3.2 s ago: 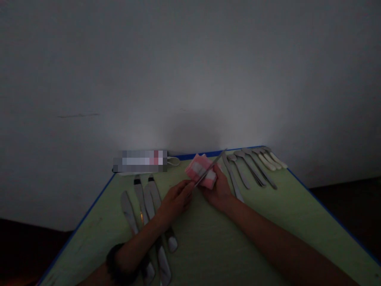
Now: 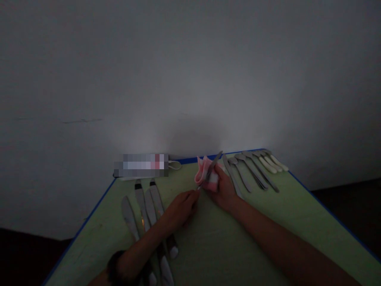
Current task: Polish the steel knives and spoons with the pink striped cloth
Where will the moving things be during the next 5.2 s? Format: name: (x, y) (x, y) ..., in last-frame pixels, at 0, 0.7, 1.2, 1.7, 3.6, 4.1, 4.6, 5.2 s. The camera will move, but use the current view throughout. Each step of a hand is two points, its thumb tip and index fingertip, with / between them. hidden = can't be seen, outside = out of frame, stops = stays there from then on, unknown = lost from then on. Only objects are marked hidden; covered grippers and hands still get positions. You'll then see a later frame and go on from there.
steel table knife: (205, 178) (208, 180) (203, 171) (205, 181) (205, 186) (204, 184) (208, 184) (206, 173)
pink striped cloth: (207, 173) (223, 162) (210, 159) (217, 158) (210, 175) (206, 174) (209, 174) (198, 178)
left hand: (200, 191)/(195, 207) (201, 190)/(196, 207) (196, 186)/(193, 206) (199, 190)/(196, 209) (198, 201)/(206, 206) (203, 196)/(200, 208) (207, 212)/(208, 211) (197, 193)/(195, 203)
right hand: (214, 165)/(209, 165) (230, 156)/(224, 153) (230, 150)/(217, 153) (227, 154)/(222, 160) (218, 167)/(210, 175) (212, 168)/(208, 171) (214, 166)/(210, 173) (197, 182)/(198, 178)

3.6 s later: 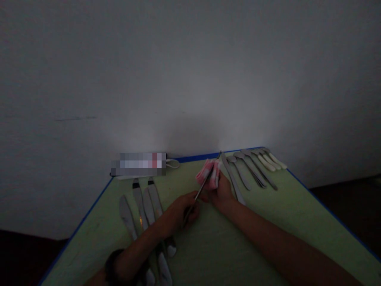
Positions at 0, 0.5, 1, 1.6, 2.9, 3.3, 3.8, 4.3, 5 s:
steel table knife: (203, 185) (202, 183) (207, 183) (205, 171) (201, 169) (201, 179) (198, 174) (199, 177) (197, 178)
pink striped cloth: (209, 173) (204, 173) (207, 173) (196, 177) (194, 179) (199, 175) (192, 179) stops
left hand: (196, 200)/(204, 205) (202, 195)/(198, 207) (205, 211)/(207, 210) (196, 192)/(194, 202) (198, 193)/(190, 213) (200, 202)/(193, 216) (198, 197)/(194, 214) stops
right hand: (216, 166)/(208, 174) (210, 167)/(206, 170) (213, 165)/(208, 172) (195, 181)/(196, 176) (196, 179)/(195, 185) (202, 172)/(199, 176) (195, 179)/(194, 183) stops

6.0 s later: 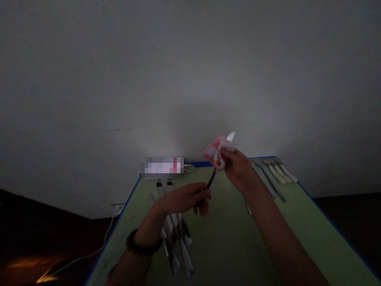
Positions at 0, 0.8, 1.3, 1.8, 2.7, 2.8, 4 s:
pink striped cloth: (218, 152) (214, 162) (225, 157) (208, 162) (218, 163) (212, 166) (213, 168)
left hand: (213, 194)/(210, 203) (208, 193)/(196, 206) (207, 183)/(200, 198) (206, 183)/(204, 187) (216, 190)/(207, 201) (215, 188)/(208, 196) (202, 180)/(196, 178)
right hand: (222, 151)/(222, 151) (219, 157)/(218, 156) (230, 151)/(228, 155) (215, 157)/(213, 165) (227, 155)/(220, 161) (221, 159)/(214, 165) (225, 156)/(218, 167)

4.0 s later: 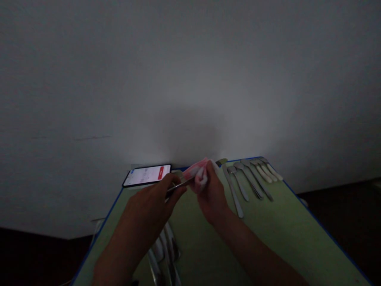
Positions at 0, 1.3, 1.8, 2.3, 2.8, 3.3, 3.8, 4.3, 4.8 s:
steel table knife: (194, 177) (214, 175) (189, 178) (184, 192) (186, 198) (182, 194) (188, 199) (207, 172) (214, 180)
pink striped cloth: (197, 175) (209, 176) (191, 193) (208, 204) (201, 207) (216, 204) (197, 205) (208, 179) (214, 165)
left hand: (185, 188)/(180, 186) (201, 205)/(198, 211) (176, 166)/(181, 163) (130, 161)/(133, 167) (145, 160)/(149, 168) (115, 162)/(117, 172) (152, 163)/(157, 170) (181, 171)/(187, 163) (206, 211)/(204, 229)
right hand: (209, 161)/(202, 173) (217, 160)/(208, 171) (183, 184)/(186, 194) (200, 210)/(203, 214) (192, 216)/(197, 218) (213, 217)/(209, 208) (188, 217)/(190, 211) (198, 179)/(199, 180) (220, 152)/(212, 158)

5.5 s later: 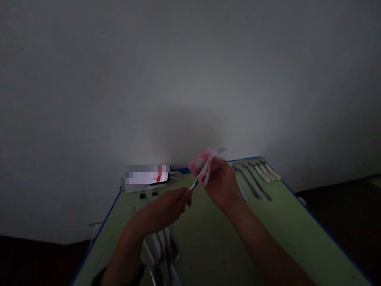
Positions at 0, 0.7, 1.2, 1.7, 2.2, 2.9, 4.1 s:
steel table knife: (198, 180) (207, 179) (199, 172) (201, 181) (208, 185) (207, 182) (201, 177)
pink striped cloth: (204, 164) (229, 156) (217, 156) (210, 167) (219, 168) (227, 163) (211, 162)
left hand: (192, 196)/(192, 207) (190, 200)/(190, 212) (183, 193)/(182, 202) (195, 198)/(193, 208) (201, 204)/(198, 216) (189, 200)/(183, 213) (189, 188)/(189, 203)
right hand: (212, 157)/(209, 156) (238, 145)/(232, 150) (228, 149)/(222, 146) (213, 161)/(213, 162) (223, 159)/(222, 166) (230, 155)/(229, 158) (220, 154)/(210, 165)

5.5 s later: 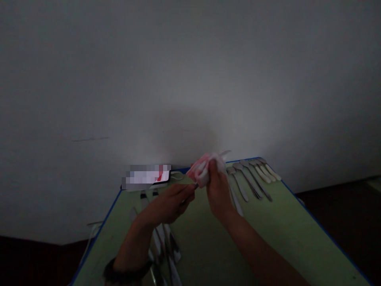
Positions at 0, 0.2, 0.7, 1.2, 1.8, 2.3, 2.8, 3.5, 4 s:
steel table knife: hidden (199, 177) (210, 171) (205, 175) (212, 177) (211, 175) (212, 177) (207, 179) (213, 185)
pink striped cloth: (204, 169) (200, 171) (220, 159) (205, 169) (239, 158) (229, 161) (228, 158) (215, 163) (240, 161)
right hand: (218, 160)/(201, 170) (207, 164)/(198, 178) (231, 151)/(218, 155) (208, 162)/(206, 166) (247, 150)/(243, 149) (241, 153)/(234, 154) (239, 152)/(229, 148) (225, 154)/(220, 154) (246, 153)/(245, 158)

